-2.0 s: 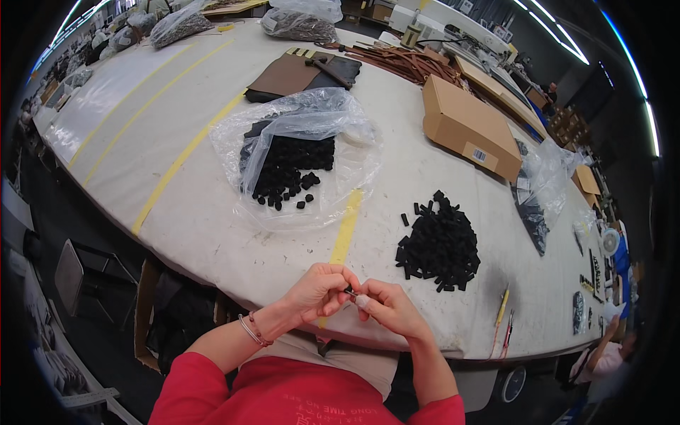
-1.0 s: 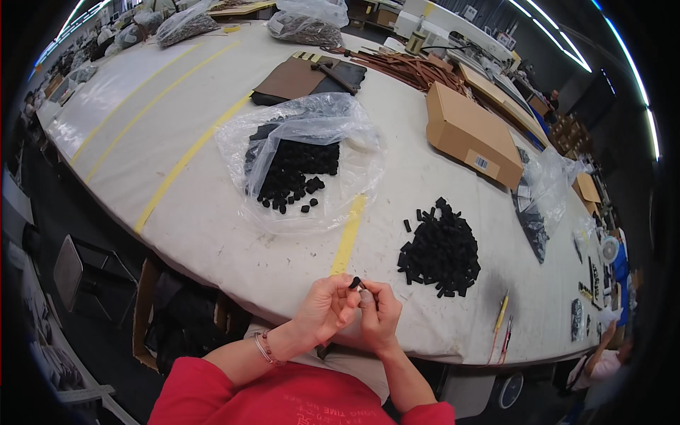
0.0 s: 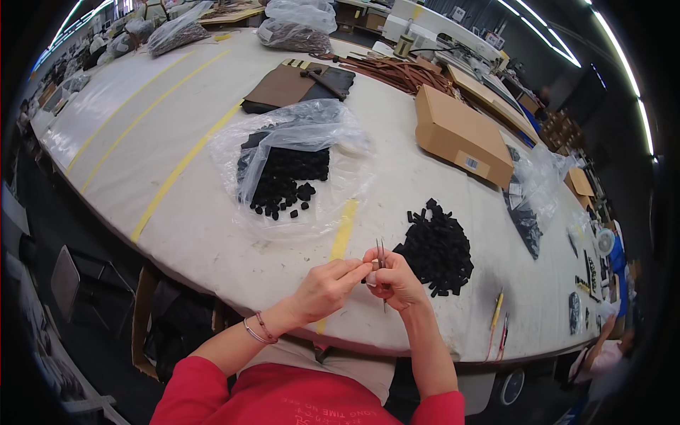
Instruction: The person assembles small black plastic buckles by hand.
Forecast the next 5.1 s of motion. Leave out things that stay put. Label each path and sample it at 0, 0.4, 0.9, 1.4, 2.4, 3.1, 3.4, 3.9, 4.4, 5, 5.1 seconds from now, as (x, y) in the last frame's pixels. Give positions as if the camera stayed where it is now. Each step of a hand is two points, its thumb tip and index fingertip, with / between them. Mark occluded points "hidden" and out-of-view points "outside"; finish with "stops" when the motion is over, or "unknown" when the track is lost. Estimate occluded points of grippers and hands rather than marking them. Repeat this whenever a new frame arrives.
metal tweezers: (382, 266) (378, 275) (357, 286) (361, 284) (359, 310) (380, 287) (374, 294) (366, 284) (344, 286) (344, 295) (345, 297)
small black buckle piece: hidden (354, 271) (350, 264) (352, 268) (354, 293) (355, 305) (355, 310) (345, 293) (335, 276) (337, 289) (338, 291)
left hand: (352, 277)/(369, 266) (348, 271)/(356, 265) (344, 264)/(352, 264) (349, 271)/(354, 270) (349, 279)/(351, 287) (354, 300)/(354, 301) (348, 310)/(348, 310) (348, 286)/(349, 283) (331, 276)/(338, 274) (333, 288)/(343, 288) (334, 290)/(343, 290)
right hand: (371, 279)/(368, 263) (362, 266)/(361, 262) (353, 277)/(357, 270) (355, 281)/(358, 275) (361, 288)/(363, 286) (361, 287)/(360, 282) (358, 305)/(359, 302) (354, 281)/(357, 279) (346, 297)/(351, 297) (351, 301)/(343, 300) (352, 303)/(342, 302)

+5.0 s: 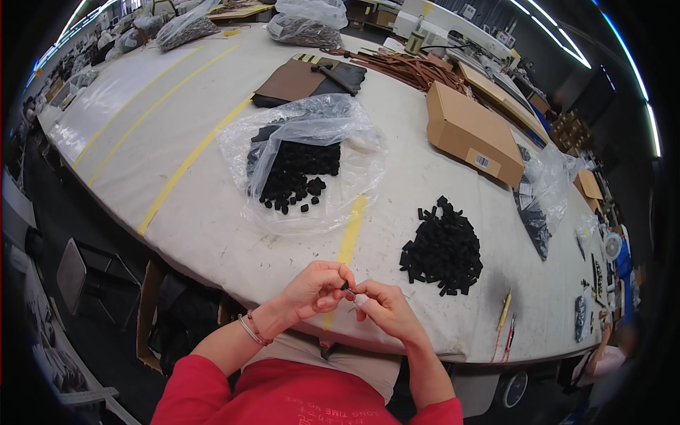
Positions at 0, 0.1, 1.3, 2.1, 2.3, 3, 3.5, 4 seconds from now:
metal tweezers: (352, 291) (353, 293) (362, 289) (371, 275) (363, 280) (356, 273) (396, 255) (382, 263)
small black buckle piece: (344, 285) (345, 287) (353, 282) (363, 266) (355, 275) (345, 263) hidden hidden
left hand: (341, 285)/(350, 284) (342, 287)/(351, 287) (348, 283)/(357, 279) (342, 264)/(352, 273) (343, 270)/(357, 281) (336, 258)/(344, 270) (338, 237)/(346, 243) (349, 260)/(352, 259)
right hand: (359, 298)/(350, 297) (359, 299)/(350, 299) (368, 294)/(360, 293) (372, 280)/(372, 269) (372, 284)/(368, 274) (361, 282)/(360, 274) (400, 263)/(405, 258) (385, 271)/(388, 265)

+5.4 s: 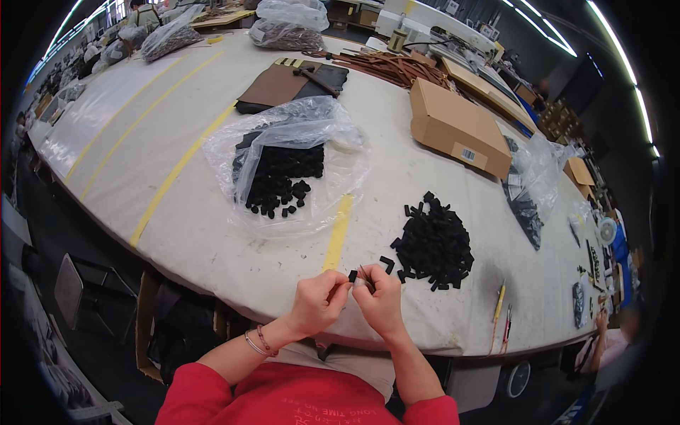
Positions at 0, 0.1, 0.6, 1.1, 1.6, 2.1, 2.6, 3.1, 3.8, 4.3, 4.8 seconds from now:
metal tweezers: (367, 279) (358, 290) (379, 283) (374, 287) (350, 280) (349, 293) (359, 269) (357, 279) (390, 263) (377, 288) (378, 279)
small black buckle piece: (353, 276) (352, 280) (356, 284) (356, 302) (340, 273) (342, 287) (352, 262) (349, 278) hidden hidden hidden
small black buckle piece: (389, 268) (389, 268) (389, 268) (389, 268) (389, 268) (389, 268) (389, 268) (388, 267) (387, 267) (359, 284) (361, 278)
left hand: (346, 283)/(345, 284) (345, 275)/(346, 283) (351, 287)/(351, 287) (352, 297)/(350, 295) (337, 270)/(342, 268) (337, 286)/(347, 284) (348, 289)/(356, 287) (340, 276)/(352, 288) (309, 229)/(320, 237) (355, 280)/(360, 279) (353, 282)/(356, 282)
right hand: (358, 281)/(359, 279) (353, 287)/(357, 281) (361, 285)/(362, 277) (360, 302)/(361, 294) (357, 288)/(355, 286) (357, 298)/(352, 297) (360, 276)/(359, 273) (364, 290)/(360, 274) (390, 273)/(399, 271) (364, 289)/(362, 287) (363, 285)/(363, 285)

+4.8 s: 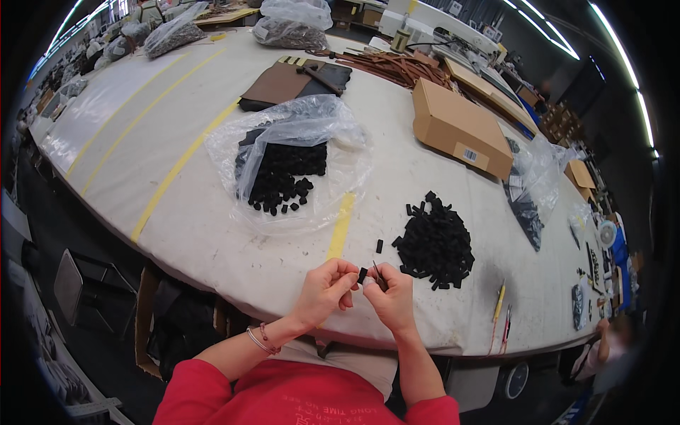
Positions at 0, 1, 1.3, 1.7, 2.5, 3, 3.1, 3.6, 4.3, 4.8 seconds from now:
metal tweezers: (379, 276) (381, 284) (373, 290) (371, 279) (350, 291) (350, 281) (350, 279) (359, 278) (378, 236) (373, 278)
small black buckle piece: (362, 275) (359, 292) (358, 298) (353, 293) (344, 283) (345, 276) (345, 275) (351, 273) hidden hidden
small black buckle piece: (379, 245) (379, 245) (379, 245) (379, 245) (379, 245) (379, 245) (379, 245) (379, 245) (376, 245) (355, 270)
left hand: (354, 279)/(357, 280) (355, 291)/(353, 293) (353, 300)/(353, 298) (352, 284)/(353, 283) (338, 285)/(348, 282) (337, 273)/(345, 271) (338, 276)/(346, 272) (341, 270)/(353, 287) (319, 235)/(327, 239) (348, 276)/(353, 269)
right hand: (365, 283)/(364, 282) (367, 287)/(365, 285) (364, 296)/(361, 292) (355, 285)/(359, 282) (357, 295)/(352, 295) (352, 287)/(352, 288) (354, 281)/(353, 282) (364, 281)/(364, 273) (383, 248)/(385, 239) (365, 272)/(359, 266)

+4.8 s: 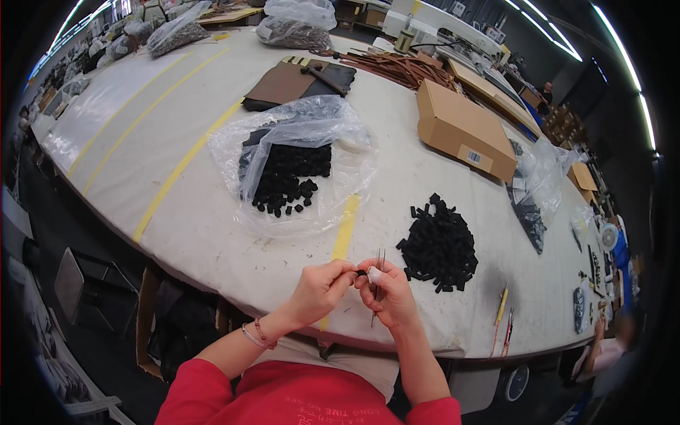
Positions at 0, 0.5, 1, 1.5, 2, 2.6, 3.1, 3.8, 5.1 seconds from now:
metal tweezers: (378, 282) (377, 277) (375, 277) (370, 298) (377, 289) (376, 293) (357, 287) (358, 283) (406, 273)
small black buckle piece: (360, 273) (356, 280) (361, 277) (364, 283) (361, 291) (359, 304) (351, 283) (355, 281) hidden
left hand: (352, 279)/(358, 272) (350, 279)/(350, 288) (354, 282)/(352, 282) (357, 278)/(359, 283) (358, 293)/(355, 293) (355, 303)/(354, 304) (346, 284)/(354, 281) (350, 288)/(357, 284) (360, 280)/(358, 279)
right hand: (370, 275)/(364, 269) (362, 287)/(362, 284) (365, 281)/(366, 281) (369, 285)/(371, 283) (366, 287)/(364, 284) (359, 304)/(364, 298) (363, 295)/(359, 295) (362, 286)/(362, 285) (408, 278)/(413, 275)

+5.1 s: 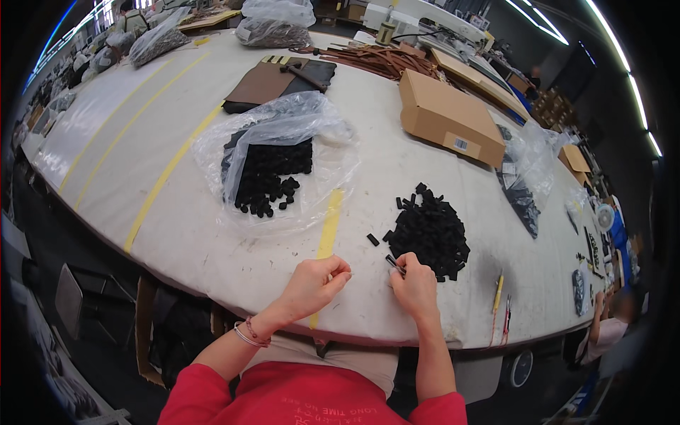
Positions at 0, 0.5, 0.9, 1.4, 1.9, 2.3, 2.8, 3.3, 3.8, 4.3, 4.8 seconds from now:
metal tweezers: (395, 266) (373, 279) (434, 214) (381, 265) (365, 279) (357, 284) (364, 275) (377, 270) (364, 276) (340, 274) (341, 283)
small black buckle piece: (391, 259) (360, 281) (333, 274) (344, 269) (342, 277) (341, 280) (351, 274) (351, 278) (343, 287) (334, 266) (333, 278)
pile of black buckle pieces: (428, 233) (428, 233) (427, 235) (415, 236) stops
left hand: (347, 275)/(346, 275) (356, 280)/(360, 272) (322, 268)/(325, 269) (332, 271)/(338, 268) (332, 275)/(337, 280) (333, 277)/(339, 283) (345, 281)/(342, 278) (346, 280)/(345, 281) (343, 289)/(340, 288) (329, 268)/(336, 263) (327, 278)/(337, 277)
right hand: (398, 270)/(403, 267) (366, 281)/(367, 281) (429, 220)/(435, 213) (360, 270)/(360, 258) (346, 283)/(343, 275) (349, 287)/(346, 279) (353, 277)/(356, 277) (358, 278)/(355, 272) (348, 287)/(353, 285) (348, 280)/(342, 282) (346, 288)/(338, 291)

